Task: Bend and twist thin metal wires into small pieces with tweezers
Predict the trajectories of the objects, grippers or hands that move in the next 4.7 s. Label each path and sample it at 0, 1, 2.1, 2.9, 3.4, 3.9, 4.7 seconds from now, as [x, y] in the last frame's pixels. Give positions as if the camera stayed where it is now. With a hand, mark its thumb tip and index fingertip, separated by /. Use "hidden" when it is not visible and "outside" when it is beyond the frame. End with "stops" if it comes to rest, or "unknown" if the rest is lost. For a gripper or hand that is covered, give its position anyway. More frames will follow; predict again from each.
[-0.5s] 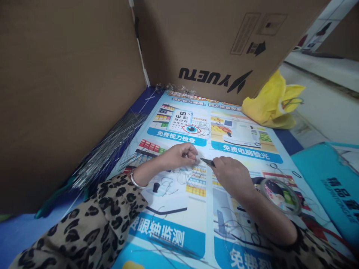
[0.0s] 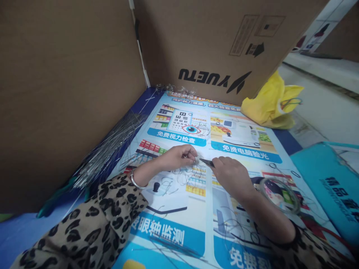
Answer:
right hand: [214, 166]/[216, 168] [220, 163]/[219, 168] [210, 167]/[213, 169] [209, 167]/[213, 169] [210, 165]/[214, 167] [213, 163]/[215, 166] [221, 162]/[218, 163]

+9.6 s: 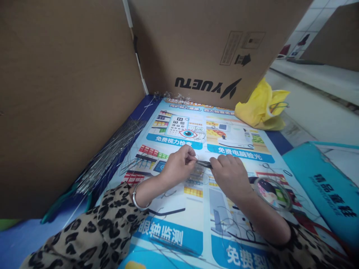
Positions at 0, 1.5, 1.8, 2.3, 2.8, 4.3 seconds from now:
left hand: [193, 161]/[195, 157] [192, 163]/[194, 159] [192, 163]/[194, 158] [192, 164]/[194, 159] [198, 163]/[199, 161] [194, 165]/[197, 166]

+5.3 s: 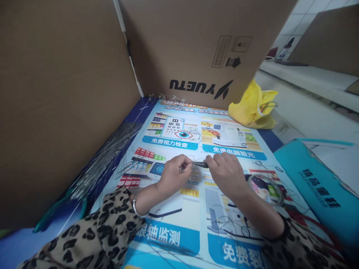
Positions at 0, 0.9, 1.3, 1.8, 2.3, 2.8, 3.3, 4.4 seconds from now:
small dark metal tweezers: [202, 164] [204, 167] [204, 165] [203, 165] [204, 167] [204, 168] [205, 166] [213, 159]
right hand: [211, 163]/[209, 162] [204, 169]/[202, 170] [212, 164]/[207, 160] [211, 162]/[210, 160] [209, 167]/[206, 167] [207, 168]/[205, 168] [212, 163]/[210, 161] [208, 162]/[204, 159]

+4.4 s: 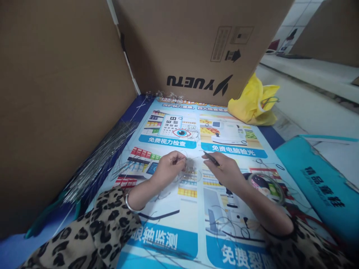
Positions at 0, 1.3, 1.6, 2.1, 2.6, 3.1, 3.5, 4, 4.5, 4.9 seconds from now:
small dark metal tweezers: [211, 158] [204, 164] [201, 166] [198, 167] [200, 165] [200, 168] [201, 163] [205, 164] stops
small bent wire piece: [188, 169] [192, 174] [192, 174] [192, 176] [191, 175] [188, 174] [189, 174] [188, 172] [189, 172] [191, 174]
left hand: [185, 161]/[185, 162] [190, 166]/[193, 169] [189, 166]/[191, 168] [187, 168]/[189, 168] [187, 163]/[188, 166] [184, 159]/[185, 162] [186, 161]/[187, 164] [183, 156]/[182, 160] [184, 159]/[184, 161] [188, 162]/[191, 162]
right hand: [206, 162]/[202, 158] [198, 165]/[203, 173] [198, 167]/[200, 173] [194, 169]/[198, 176] [196, 168]/[202, 175] [195, 177]/[194, 175] [194, 173]/[195, 174] [197, 170]/[195, 169] [197, 173]/[193, 170] [198, 171]/[195, 173]

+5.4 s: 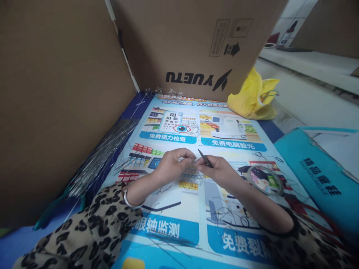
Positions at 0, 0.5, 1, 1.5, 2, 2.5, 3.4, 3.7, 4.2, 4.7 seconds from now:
small dark metal tweezers: [205, 159] [207, 158] [207, 157] [214, 151] [201, 161] [200, 161] [197, 153] [203, 151] [204, 153] [202, 154]
small bent wire piece: [192, 170] [192, 169] [192, 168] [189, 162] [189, 164] [189, 165] [189, 163] [190, 163] [190, 164] [190, 166]
left hand: [192, 160]/[196, 161] [192, 160]/[195, 160] [191, 157]/[190, 156] [187, 151]/[186, 150] [188, 152]/[190, 151] [188, 153]/[190, 150] [188, 153]/[189, 149] [190, 158]/[191, 155] [190, 161]/[189, 162] [189, 164]/[190, 168]
right hand: [198, 165]/[197, 168] [199, 167]/[199, 168] [200, 166]/[199, 167] [207, 154]/[203, 158] [210, 163]/[212, 163] [209, 162]/[209, 163] [192, 157]/[195, 161] [194, 157]/[194, 158] [192, 158]/[193, 159] [192, 159]/[193, 159]

